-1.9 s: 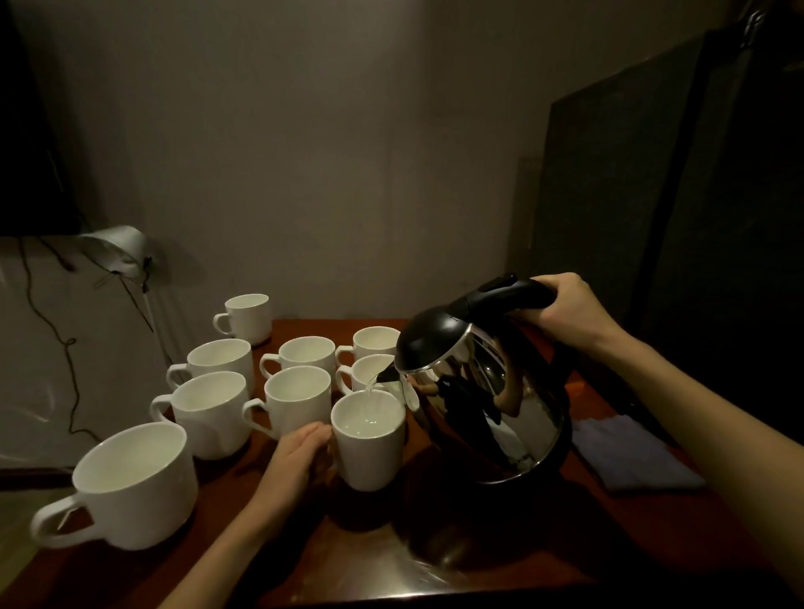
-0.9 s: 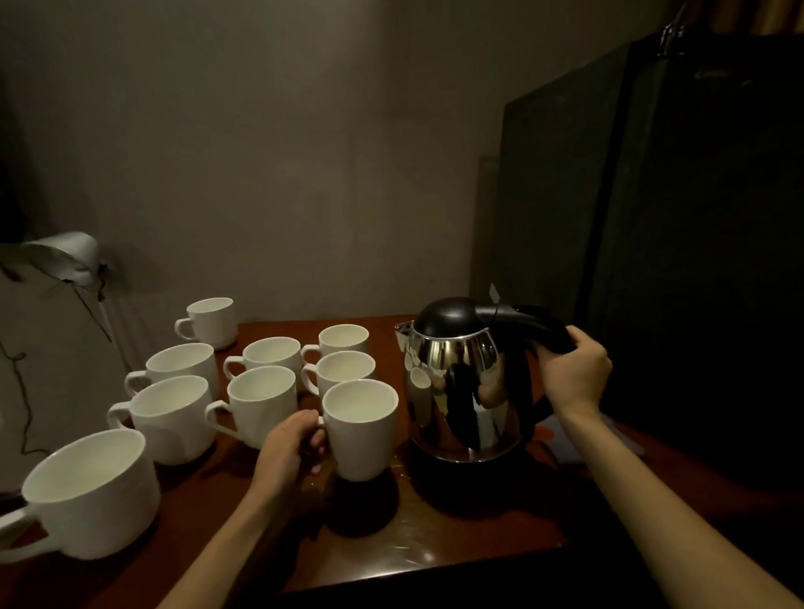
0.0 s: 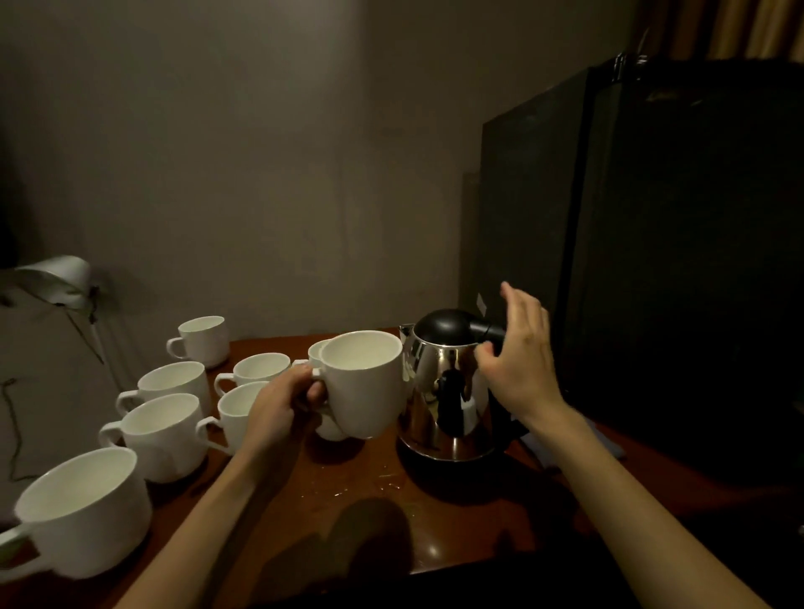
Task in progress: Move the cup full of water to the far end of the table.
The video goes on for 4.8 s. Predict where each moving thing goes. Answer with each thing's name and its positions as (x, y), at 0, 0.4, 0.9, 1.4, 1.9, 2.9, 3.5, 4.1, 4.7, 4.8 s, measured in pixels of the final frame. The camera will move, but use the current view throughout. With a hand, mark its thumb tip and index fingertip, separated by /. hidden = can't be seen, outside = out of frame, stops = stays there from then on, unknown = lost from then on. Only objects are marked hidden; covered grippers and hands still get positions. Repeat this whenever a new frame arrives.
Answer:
white ceramic mug: (363, 383) (315, 365) (238, 309) (242, 313) (253, 332) stops
white ceramic mug: (324, 392) (324, 392) (324, 392) (324, 392) (324, 392) (324, 392) (324, 392) (338, 401) (346, 431) (347, 435)
left hand: (310, 365)/(323, 398) (261, 347)/(269, 367) (191, 292)/(200, 304) (219, 313)/(215, 322) (236, 340)/(238, 345) (216, 289)/(225, 283) (302, 375)/(304, 356) (315, 396)/(315, 380) (316, 416)/(322, 403) (312, 413)/(322, 405)
right hand: (481, 336)/(501, 279) (309, 385)/(337, 319) (234, 322)/(248, 286) (244, 329)/(248, 303) (261, 347)/(256, 324) (232, 308)/(249, 291) (304, 384)/(329, 342) (321, 413)/(352, 373) (337, 451)/(354, 396) (340, 454)/(355, 397)

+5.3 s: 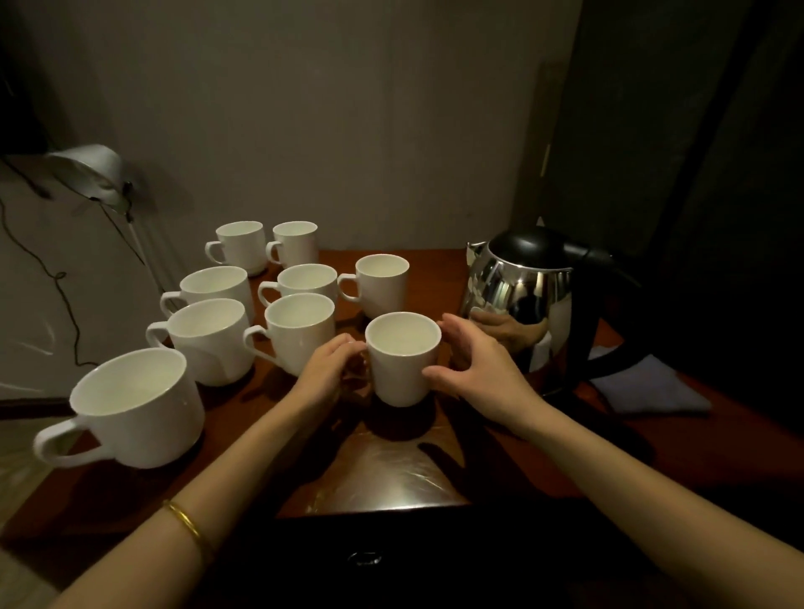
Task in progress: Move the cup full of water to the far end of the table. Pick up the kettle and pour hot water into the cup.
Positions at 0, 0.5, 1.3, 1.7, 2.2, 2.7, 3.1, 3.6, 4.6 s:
steel electric kettle: (521, 308) (521, 308) (520, 314) (523, 314) (508, 310) (499, 311) stops
white ceramic mug: (403, 358) (401, 357) (398, 358) (391, 358) (380, 358) stops
left hand: (365, 339)/(366, 358) (369, 349)/(367, 362) (364, 342)/(369, 361) (356, 344)/(360, 368) (344, 344)/(348, 370) stops
right hand: (418, 367)/(440, 304) (599, 284)/(623, 226) (605, 280)/(610, 280) (590, 251)/(600, 243) (557, 233)/(559, 223) (538, 226)/(537, 214) (537, 225)/(537, 212) (534, 223)/(531, 210) (530, 222)/(525, 210)

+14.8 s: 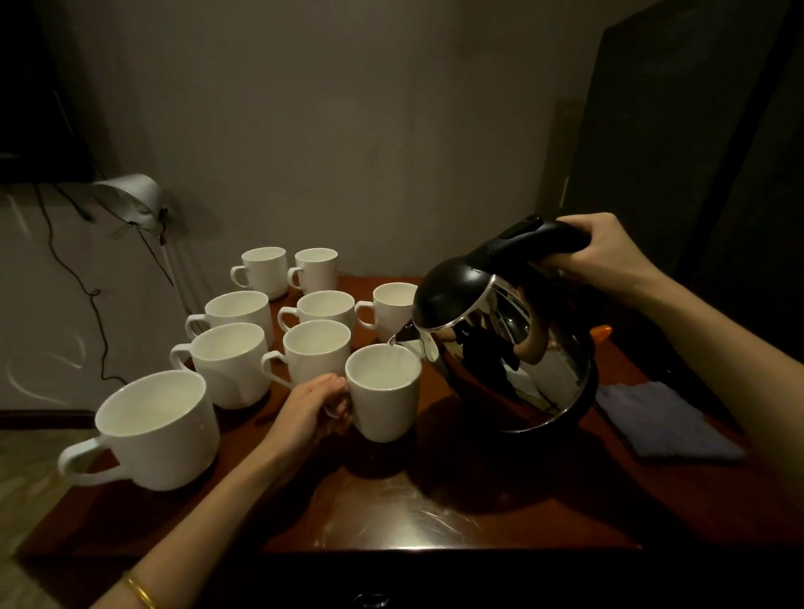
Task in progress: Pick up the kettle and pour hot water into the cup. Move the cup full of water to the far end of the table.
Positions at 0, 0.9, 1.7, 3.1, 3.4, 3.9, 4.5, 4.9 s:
steel electric kettle: (505, 343) (524, 345) (540, 342) (529, 341) stops
white ceramic mug: (383, 392) (400, 378) (438, 356) (393, 291) (363, 241) (364, 240) (369, 275) (367, 282)
left hand: (344, 377)/(356, 394) (362, 363)/(371, 383) (399, 342)/(406, 373) (351, 265)/(354, 283) (323, 214)/(336, 225) (338, 231)/(347, 232) (348, 273)/(352, 281) (347, 279)/(350, 286)
right hand: (531, 253)/(527, 242) (577, 265)/(581, 263) (635, 347)/(634, 334) (375, 288)/(404, 241) (345, 231)/(368, 202) (354, 237)/(359, 216) (367, 273)/(367, 251) (369, 280)/(370, 260)

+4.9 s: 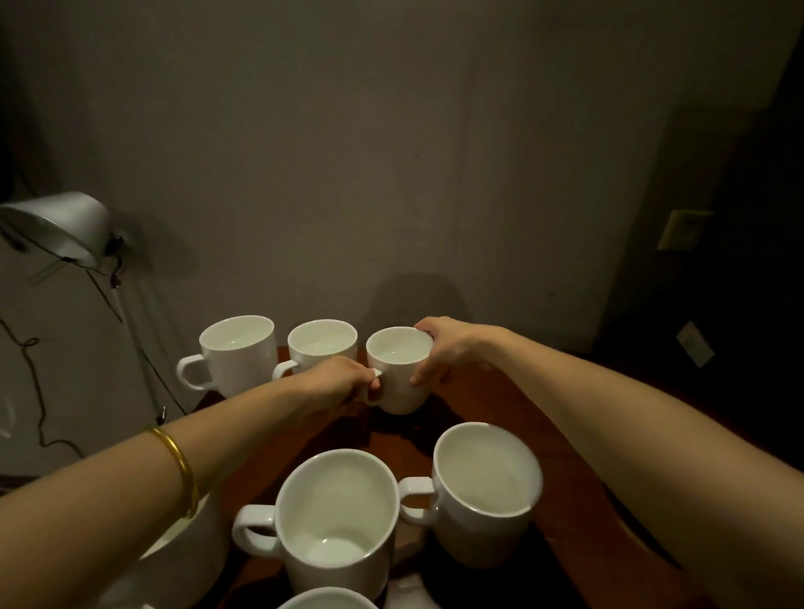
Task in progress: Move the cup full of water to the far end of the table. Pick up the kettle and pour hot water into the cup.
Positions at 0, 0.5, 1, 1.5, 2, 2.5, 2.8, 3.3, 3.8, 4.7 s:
white ceramic mug: (485, 492) (485, 492) (485, 492) (480, 497) (544, 481) outside outside outside outside outside
left hand: (372, 378)/(378, 393) (371, 365)/(373, 381) (438, 458)/(427, 408) (433, 482)/(416, 499) (474, 454)/(462, 472) outside outside outside outside outside
right hand: (408, 381)/(408, 339) (403, 373)/(422, 318) (426, 487)/(455, 365) (457, 510)/(519, 446) (513, 498)/(566, 404) outside outside outside unknown

